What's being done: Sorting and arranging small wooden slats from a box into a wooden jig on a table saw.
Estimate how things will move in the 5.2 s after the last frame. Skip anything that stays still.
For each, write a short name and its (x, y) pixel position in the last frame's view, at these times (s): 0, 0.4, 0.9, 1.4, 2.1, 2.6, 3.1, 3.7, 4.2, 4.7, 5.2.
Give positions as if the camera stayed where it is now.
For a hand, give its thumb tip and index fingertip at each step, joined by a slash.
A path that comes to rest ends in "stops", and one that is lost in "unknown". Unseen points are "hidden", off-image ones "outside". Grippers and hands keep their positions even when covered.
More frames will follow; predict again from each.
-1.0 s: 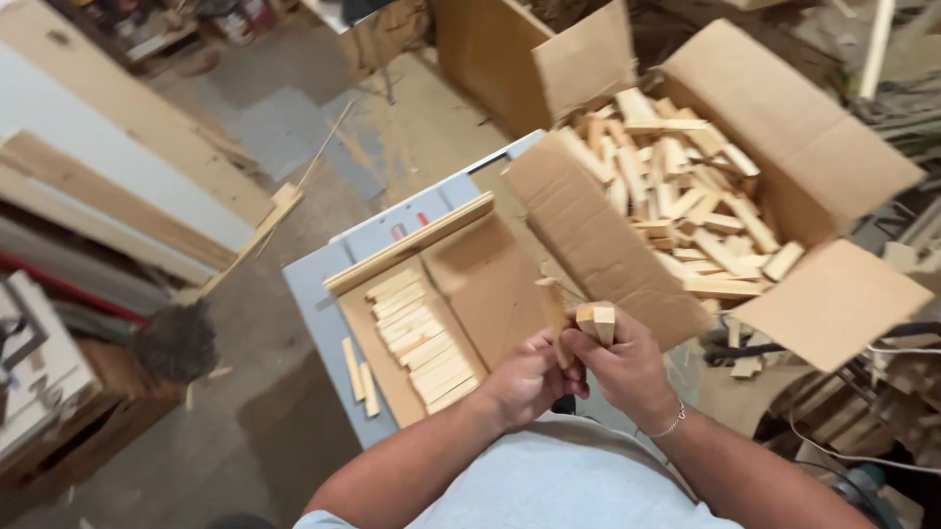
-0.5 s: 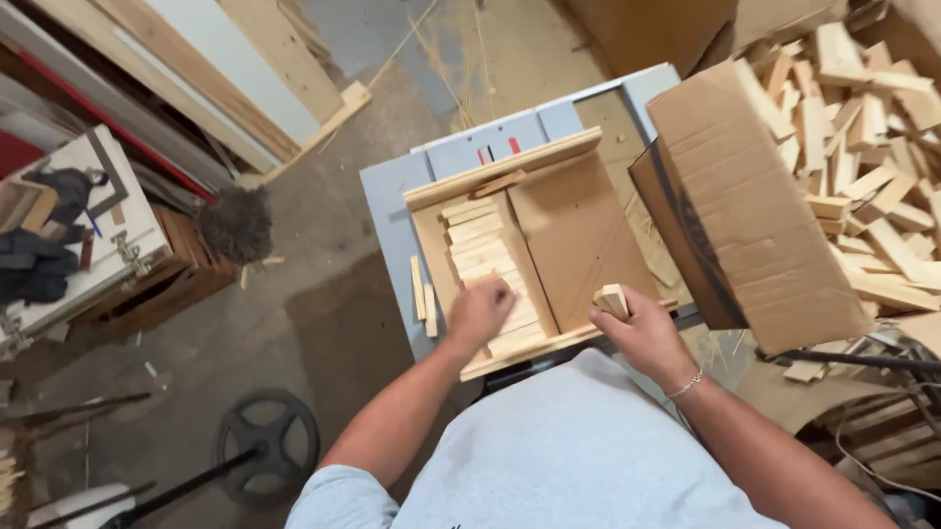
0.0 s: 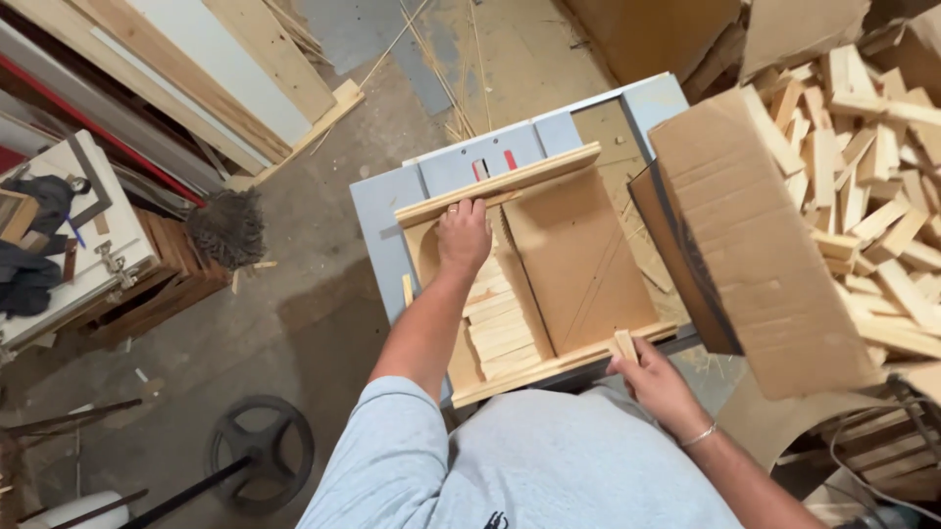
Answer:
thin reddish-brown wooden wedge: (498, 198) (496, 199) (523, 198) (549, 182) (560, 199) (593, 303) (588, 318) (578, 283) (569, 293) (571, 298) (575, 303)
pale tapered wooden slat: (616, 350) (617, 337) (597, 307) (596, 321) (595, 341) stops
pale tapered wooden slat: (626, 347) (624, 337) (605, 305) (583, 311) (603, 300) (603, 327) (598, 328) (579, 331) (614, 307) (604, 318) (612, 296)
left hand: (487, 223)/(480, 206) (483, 215)/(479, 214) (513, 213)/(503, 198) (539, 202)/(537, 190) (552, 208)/(550, 209) (576, 306)/(579, 303) (558, 324)/(564, 322) (555, 295)/(557, 285) (547, 305)/(549, 295) (579, 321)/(581, 312) (574, 353)/(584, 347)
right hand: (619, 358)/(616, 351) (614, 351)/(612, 358) (592, 317)/(603, 303) (593, 318)/(593, 310) (609, 309)/(603, 295) (619, 311)/(605, 307) (628, 323)/(622, 319) (574, 330)/(578, 321) (607, 280)/(593, 274) (597, 299)/(592, 308) (623, 299)/(617, 293)

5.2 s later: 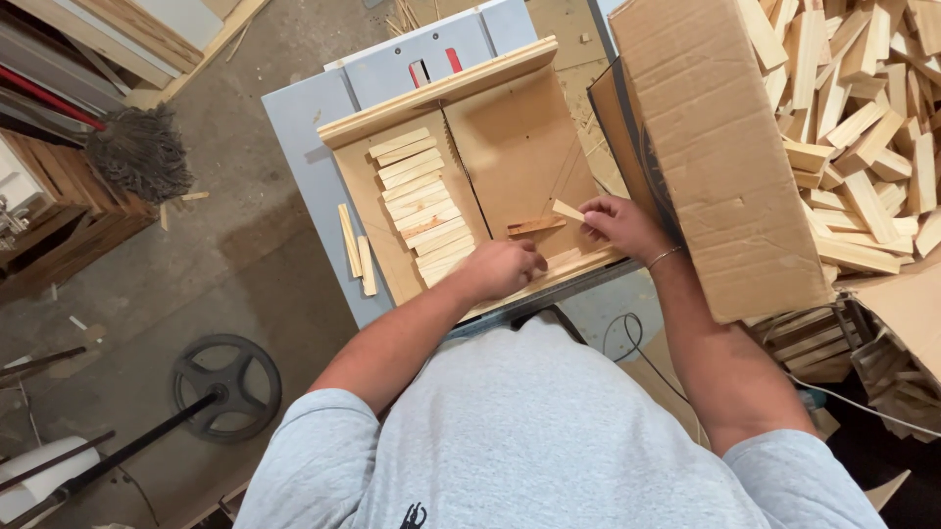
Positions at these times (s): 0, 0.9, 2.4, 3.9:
thin reddish-brown wooden wedge: (535, 225) (535, 225) (544, 237) (553, 242)
pale tapered wooden slat: (573, 213) (535, 255) (548, 250) (548, 250)
left hand: (532, 276)/(543, 270) (502, 267)/(501, 256) (520, 244)/(519, 242) (507, 253)/(502, 251)
right hand: (584, 216)/(579, 210) (541, 255)/(545, 248) (576, 228)/(563, 229) (890, 126)/(873, 105)

